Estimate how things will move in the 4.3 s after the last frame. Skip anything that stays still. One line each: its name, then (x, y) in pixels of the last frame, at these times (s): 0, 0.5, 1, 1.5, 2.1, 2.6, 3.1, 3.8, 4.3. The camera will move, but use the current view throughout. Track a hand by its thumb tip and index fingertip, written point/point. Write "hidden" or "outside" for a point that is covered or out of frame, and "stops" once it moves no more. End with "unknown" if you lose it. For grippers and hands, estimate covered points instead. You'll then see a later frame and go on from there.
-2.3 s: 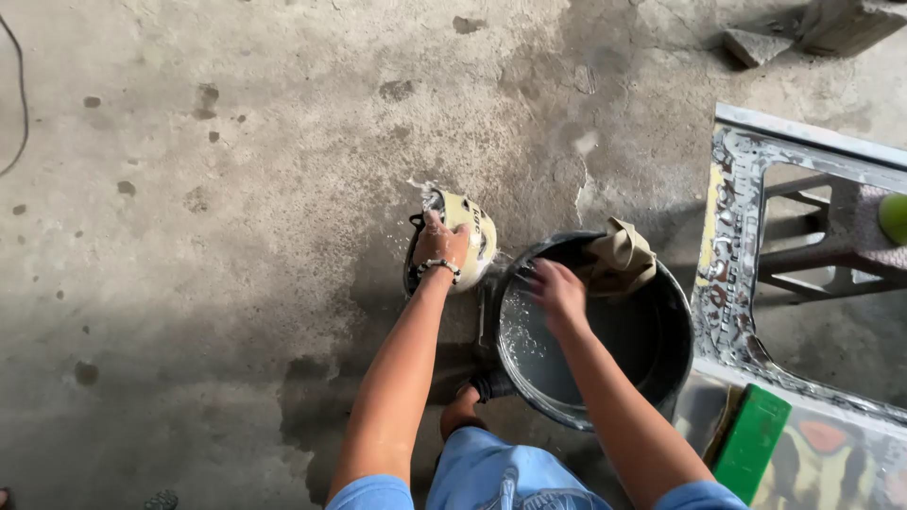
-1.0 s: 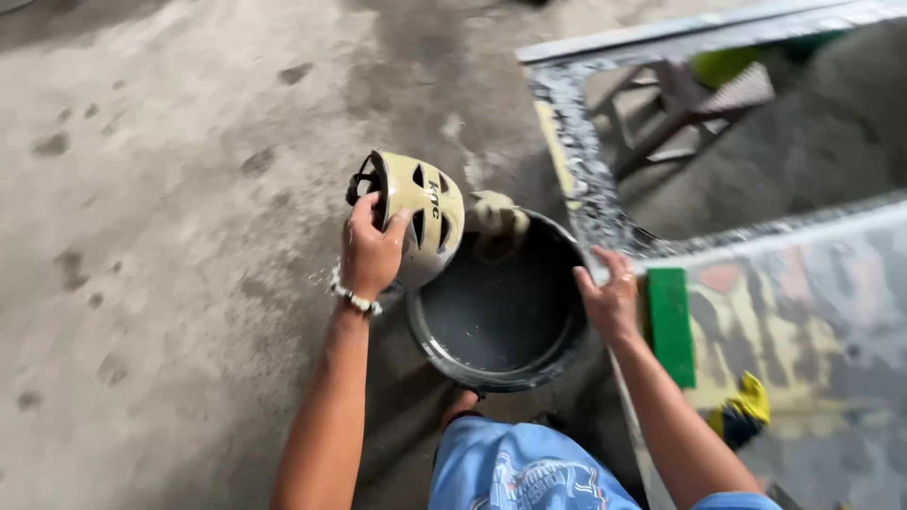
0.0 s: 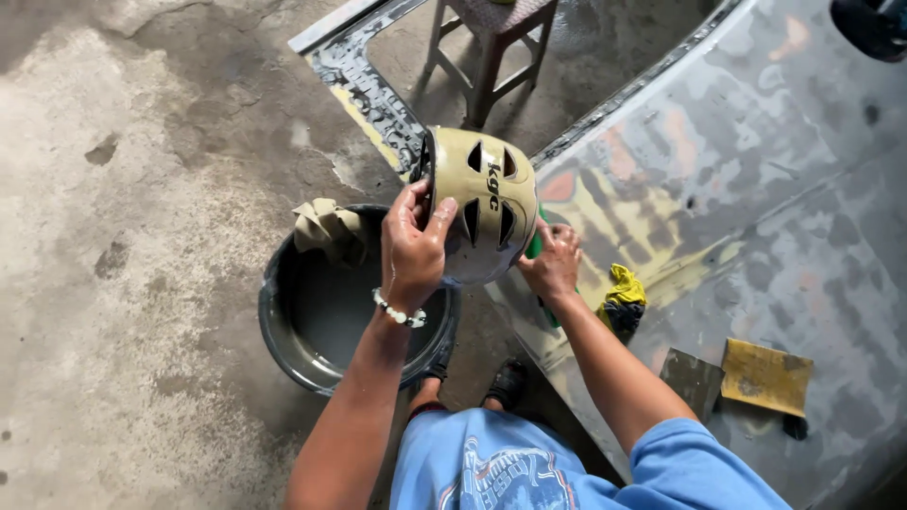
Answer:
beige and gray bicycle helmet: (476, 204) (416, 215) (417, 183) (511, 197) (509, 243) (547, 234) (567, 259) (582, 243) (571, 245)
green sanding block: (540, 264) (446, 321) (455, 300) (635, 304) (647, 277) (697, 258) (690, 238) (681, 258) (647, 265)
dark sandpaper sheet with yellow backing: hidden hidden hidden (616, 306) (620, 271) (646, 258) (652, 233) hidden hidden
left hand: (451, 199)/(448, 179) (323, 210)/(364, 198) (314, 189)/(340, 176) (454, 214)/(473, 202) (449, 229)/(472, 218) (454, 209)/(497, 203) (530, 231)/(504, 210) (589, 195)/(576, 196) (600, 197)/(567, 180)
right hand: (519, 257)/(540, 217) (350, 306)/(347, 274) (436, 296)/(434, 273) (618, 273)/(640, 255) (632, 252)/(642, 227) (673, 230)/(660, 206) (662, 212)/(679, 182) (625, 228)/(673, 187) (611, 229)/(645, 198)

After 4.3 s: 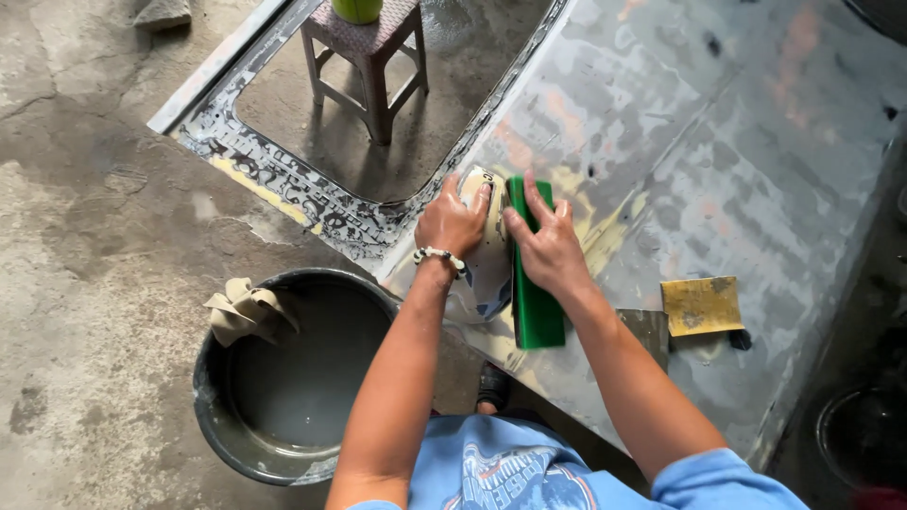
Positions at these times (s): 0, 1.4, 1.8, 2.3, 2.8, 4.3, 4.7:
beige and gray bicycle helmet: (478, 244) (507, 240) (494, 231) (496, 232) (511, 238) stops
green sanding block: (536, 264) (559, 244) (550, 282) (544, 244) (568, 231) (574, 244) (578, 242)
right hand: (508, 219)/(531, 177) (538, 210)/(572, 158) (524, 275)/(547, 217) (514, 233)/(524, 189) (545, 208)/(557, 164) (564, 230)/(557, 184) (605, 196)/(556, 208)

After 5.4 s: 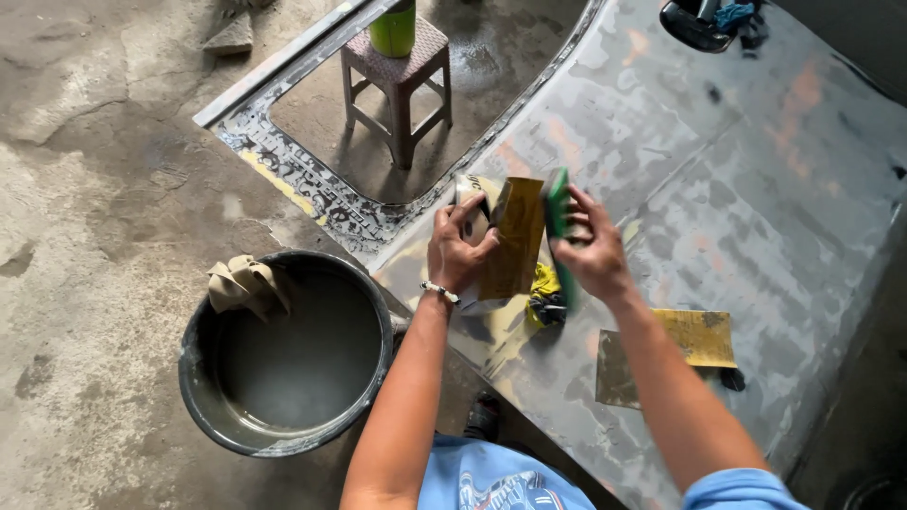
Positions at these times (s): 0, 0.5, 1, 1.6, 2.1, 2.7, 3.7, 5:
beige and gray bicycle helmet: (479, 234) (476, 257) (473, 250) (483, 249) (480, 251) (478, 255) (477, 253) (480, 240)
green sanding block: (561, 238) (525, 250) (529, 258) (544, 304) (531, 284) (527, 272) (535, 272) (523, 292)
dark sandpaper sheet with yellow backing: (513, 238) (489, 254) (502, 272) (518, 293) (507, 272) hidden hidden hidden
left hand: (489, 228)/(474, 190) (502, 234)/(506, 216) (482, 202)/(500, 208) (467, 210)/(459, 181) (500, 223)/(464, 192) (479, 220)/(468, 195) (470, 217)/(440, 195) (474, 190)/(443, 165)
right hand: (557, 231)/(572, 186) (520, 289)/(476, 293) (517, 302)/(466, 277) (512, 275)/(538, 223) (512, 239)/(531, 204) (497, 250)/(492, 233) (504, 231)/(518, 190) (492, 245)/(507, 204)

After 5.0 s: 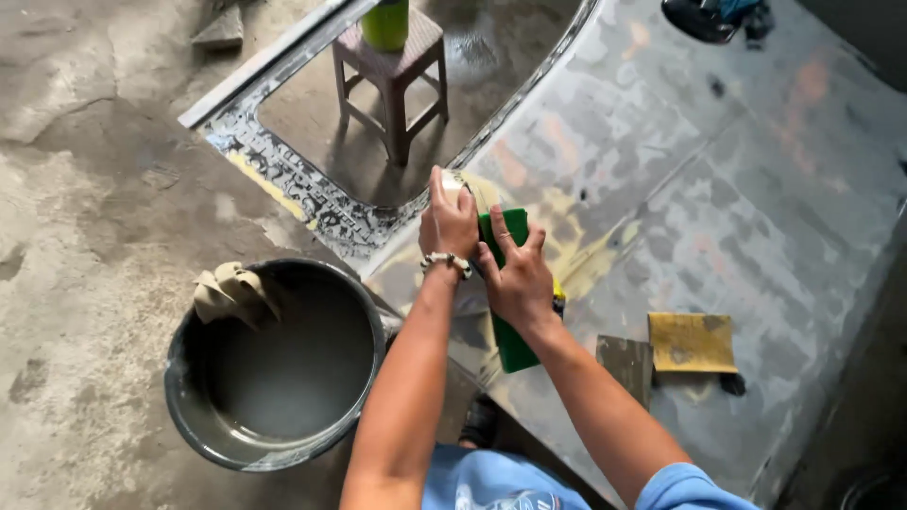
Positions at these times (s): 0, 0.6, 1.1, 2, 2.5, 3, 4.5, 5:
green sanding block: (513, 289) (512, 269) (510, 278) (512, 258) (507, 286) (529, 238) (537, 243) (530, 248)
left hand: (465, 182)/(432, 155) (466, 178)/(434, 153) (464, 173)/(435, 151) (459, 177)/(422, 156) (461, 176)/(433, 156) (465, 191)/(445, 165) (483, 209)/(469, 180) (478, 210)/(472, 181)
right hand: (481, 240)/(497, 197) (484, 223)/(497, 181) (497, 223)/(491, 199) (483, 218)/(497, 179) (489, 216)/(504, 181) (496, 173)/(512, 140) (498, 206)/(508, 171) (491, 206)/(501, 168)

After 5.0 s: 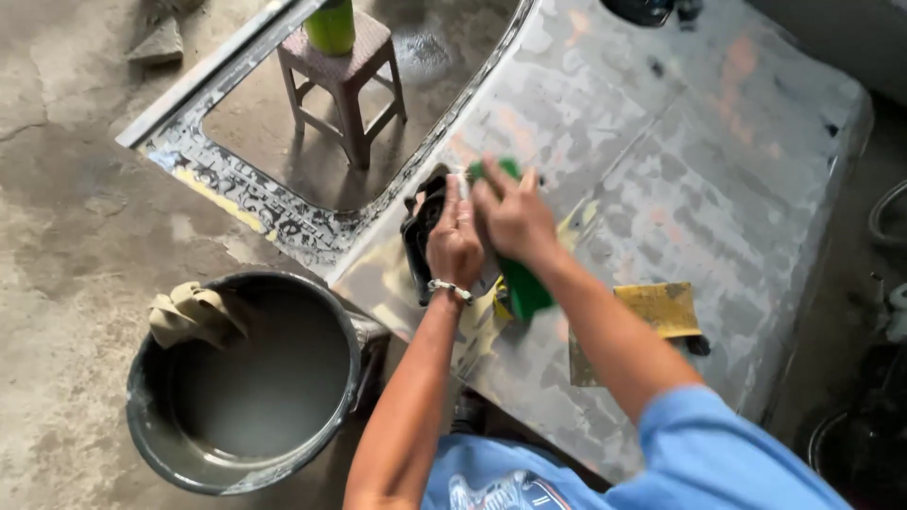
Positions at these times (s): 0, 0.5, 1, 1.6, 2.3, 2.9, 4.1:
beige and gray bicycle helmet: (453, 231) (450, 234) (449, 241) (454, 235) (459, 244) (466, 236) (477, 240)
green sanding block: (512, 238) (504, 260) (501, 264) (511, 256) (522, 243) (512, 278) (520, 266)
left hand: (459, 205)/(449, 177) (455, 205)/(445, 176) (465, 211)/(459, 187) (461, 210)/(450, 179) (479, 220)/(472, 192) (467, 198)/(460, 177) (457, 208)/(454, 181)
right hand: (471, 199)/(477, 161) (464, 206)/(471, 169) (472, 203)/(468, 177) (473, 208)/(481, 171) (502, 178)/(517, 150) (487, 204)/(499, 168) (487, 225)/(489, 189)

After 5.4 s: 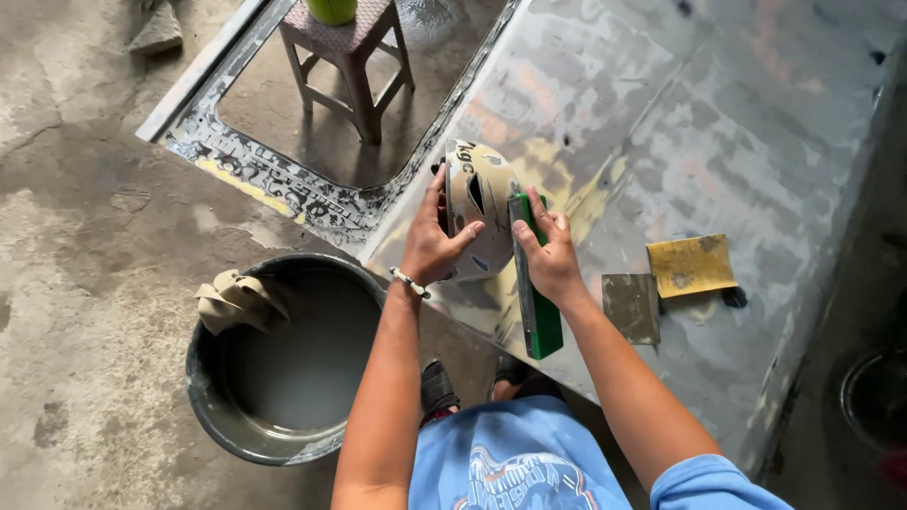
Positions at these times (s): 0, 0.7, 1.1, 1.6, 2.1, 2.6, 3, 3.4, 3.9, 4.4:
beige and gray bicycle helmet: (479, 210) (474, 221) (471, 224) (463, 230) (472, 219) (470, 220) (469, 218) (464, 219) (455, 213) (446, 213)
green sanding block: (536, 276) (539, 287) (533, 286) (524, 290) (527, 278) (526, 281) (522, 282) (521, 273) (508, 240) (494, 190)
dark sandpaper sheet with yellow backing: (522, 269) hidden hidden hidden (510, 272) (507, 274) (504, 277) (508, 266) hidden hidden
left hand: (481, 229)/(446, 165) (458, 194)/(442, 163) (449, 209)/(444, 197) (434, 183)/(440, 203) (483, 237)/(472, 192) (464, 190)/(430, 162) (472, 204)/(429, 165) (486, 212)/(428, 165) (451, 174)/(423, 146) (449, 168)/(425, 140)
right hand: (518, 229)/(531, 192) (512, 244)/(525, 204) (498, 250)/(507, 201) (485, 261)/(489, 212) (508, 230)/(515, 190) (498, 237)/(506, 196) (494, 237)/(507, 194) (504, 224)/(515, 187) (472, 200)/(486, 156) (462, 151)/(465, 122)

